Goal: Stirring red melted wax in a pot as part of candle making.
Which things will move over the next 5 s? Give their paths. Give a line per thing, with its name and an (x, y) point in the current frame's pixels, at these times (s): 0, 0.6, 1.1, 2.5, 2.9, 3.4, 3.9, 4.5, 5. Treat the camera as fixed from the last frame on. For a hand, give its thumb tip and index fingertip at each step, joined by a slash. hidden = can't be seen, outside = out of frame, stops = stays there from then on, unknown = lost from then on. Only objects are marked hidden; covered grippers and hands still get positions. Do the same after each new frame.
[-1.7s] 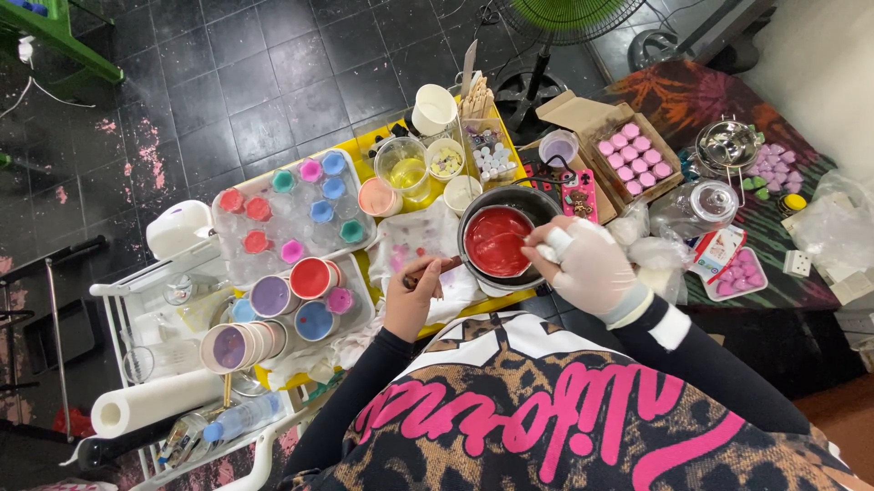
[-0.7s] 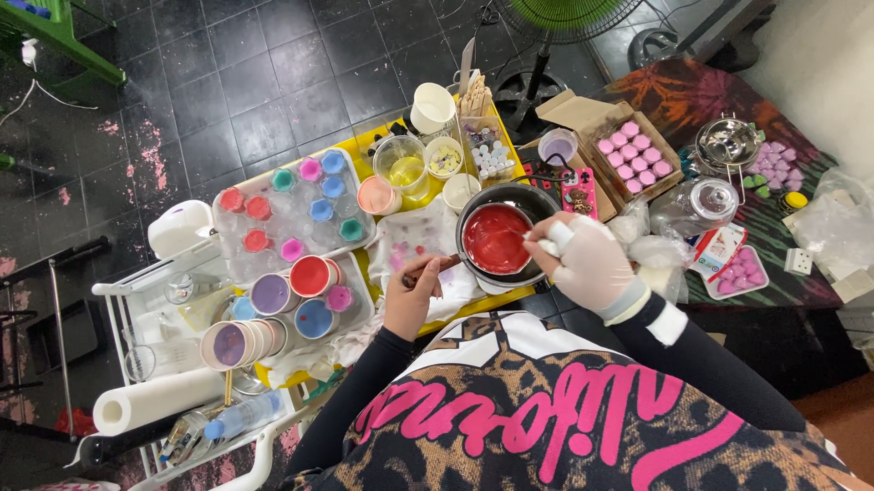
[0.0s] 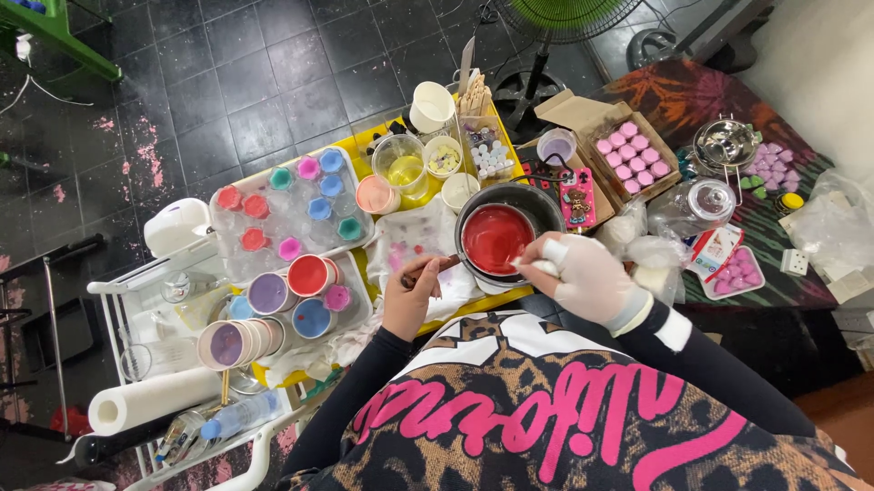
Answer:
metal spoon with white handle: (526, 262) (517, 250) (528, 228) (548, 221) (549, 218) (547, 219) stops
right hand: (523, 270)/(525, 263) (514, 259)/(521, 251) (536, 230)/(539, 226) (541, 222)/(551, 220) (543, 217)/(554, 216) (542, 215)/(553, 215) (543, 222)/(551, 221) (551, 222)/(556, 224) (559, 213)/(559, 213)

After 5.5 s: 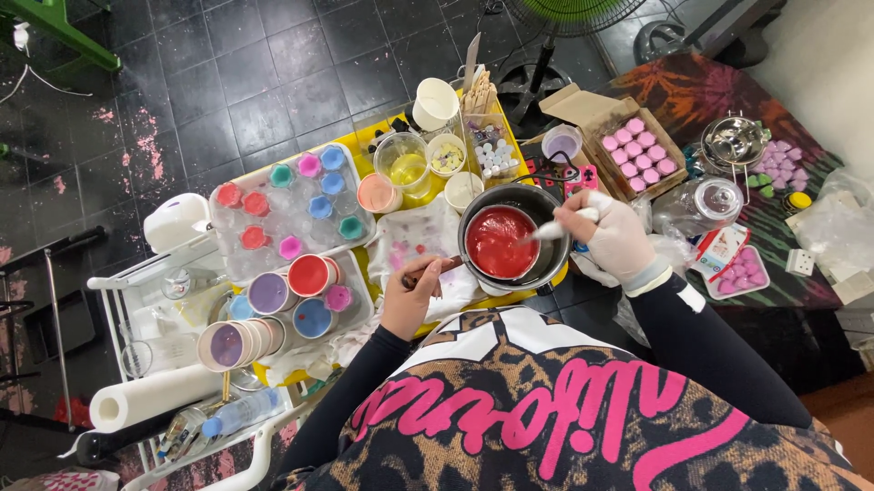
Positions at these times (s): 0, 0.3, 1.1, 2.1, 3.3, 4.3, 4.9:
right hand: (562, 215)/(562, 218) (561, 213)/(562, 217) (553, 222)/(556, 223) (555, 217)/(555, 217) (564, 205)/(562, 208) (556, 213)/(561, 215) (540, 231)/(546, 228)

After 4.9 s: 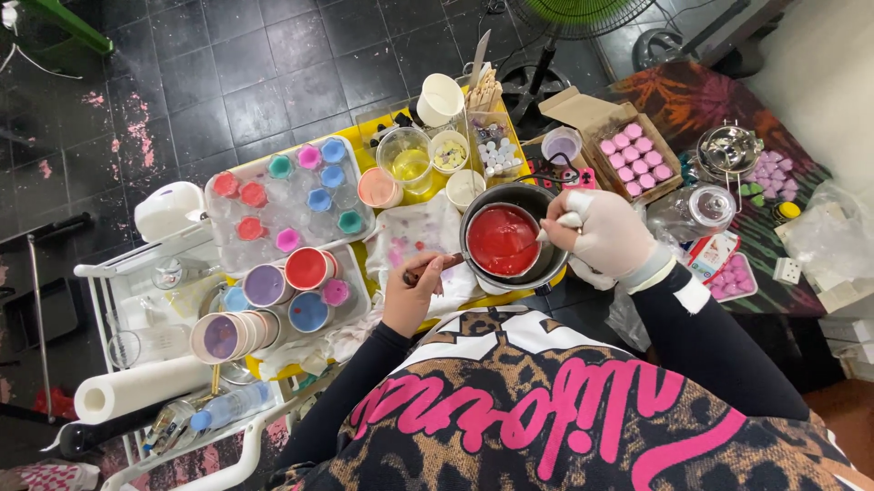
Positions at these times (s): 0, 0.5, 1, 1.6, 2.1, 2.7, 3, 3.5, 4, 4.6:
metal spoon with white handle: (545, 232) (542, 231) (534, 227) (577, 250) (574, 226) (567, 221) (570, 217) (562, 213) (557, 221) (540, 225)
right hand: (544, 229)/(550, 226) (539, 232)/(541, 228) (541, 233)/(542, 225) (599, 268)/(605, 262) (584, 230)/(590, 222) (575, 204)/(586, 198) (583, 201)/(594, 191) (564, 216)/(573, 209) (553, 222)/(565, 217) (537, 227)/(546, 220)

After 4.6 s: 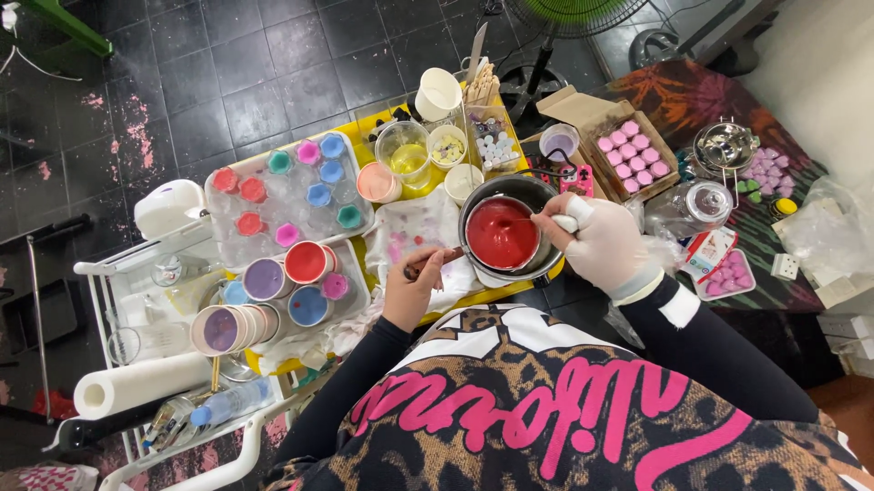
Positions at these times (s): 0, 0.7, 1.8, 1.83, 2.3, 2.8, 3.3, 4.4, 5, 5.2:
metal spoon with white handle: (541, 220) (540, 232) (541, 216) (536, 212) (533, 237) (546, 217) (533, 243) (566, 219) (550, 222) (558, 237)
right hand: (538, 222)/(547, 215) (541, 232)/(550, 227) (541, 213)/(546, 212) (537, 217)/(543, 214) (534, 233)/(533, 232) (548, 214)/(554, 213) (530, 244)/(534, 237) (565, 218)/(576, 210) (549, 220)/(558, 219) (555, 229)/(566, 230)

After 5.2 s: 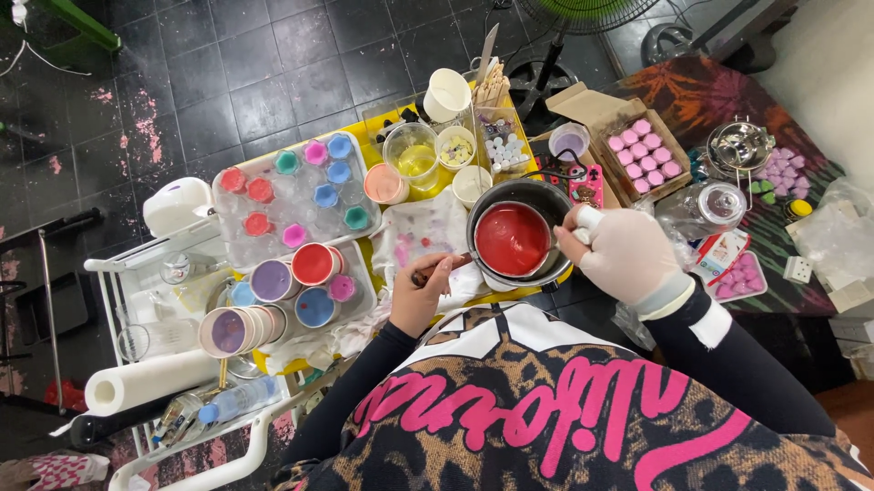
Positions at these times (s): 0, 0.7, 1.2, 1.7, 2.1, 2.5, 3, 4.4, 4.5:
metal spoon with white handle: (561, 241) (558, 242) (555, 228) (552, 220) (555, 232) (552, 235) (557, 231) (559, 236) (563, 224)
right hand: (558, 234)/(570, 235) (566, 229)/(571, 231) (563, 219)/(566, 220) (567, 211)/(569, 212) (564, 221)/(565, 219) (563, 221)/(563, 220) (567, 222)/(570, 218) (574, 220)/(574, 224) (574, 217)/(577, 218)

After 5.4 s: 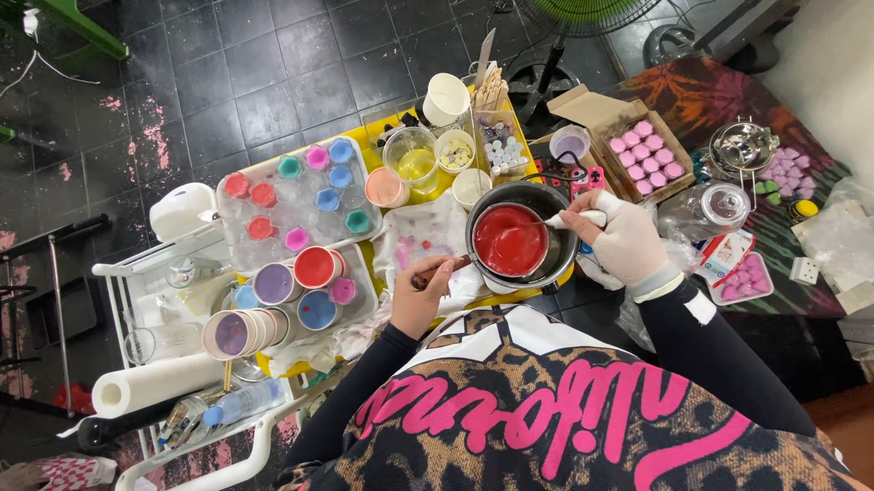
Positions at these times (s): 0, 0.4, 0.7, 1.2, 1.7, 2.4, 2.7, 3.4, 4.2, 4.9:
metal spoon with white handle: (556, 221) (553, 243) (556, 235) (553, 228) (559, 243) (526, 245) (536, 256) (479, 223) (493, 203) (545, 220)
right hand: (566, 216)/(571, 217) (564, 227)/(567, 230) (567, 224)/(570, 225) (567, 216)/(568, 217) (565, 232)/(569, 234) (517, 252)/(521, 239) (529, 258)/(536, 251) (481, 241)/(470, 227) (486, 209)/(483, 195) (553, 198)/(561, 200)

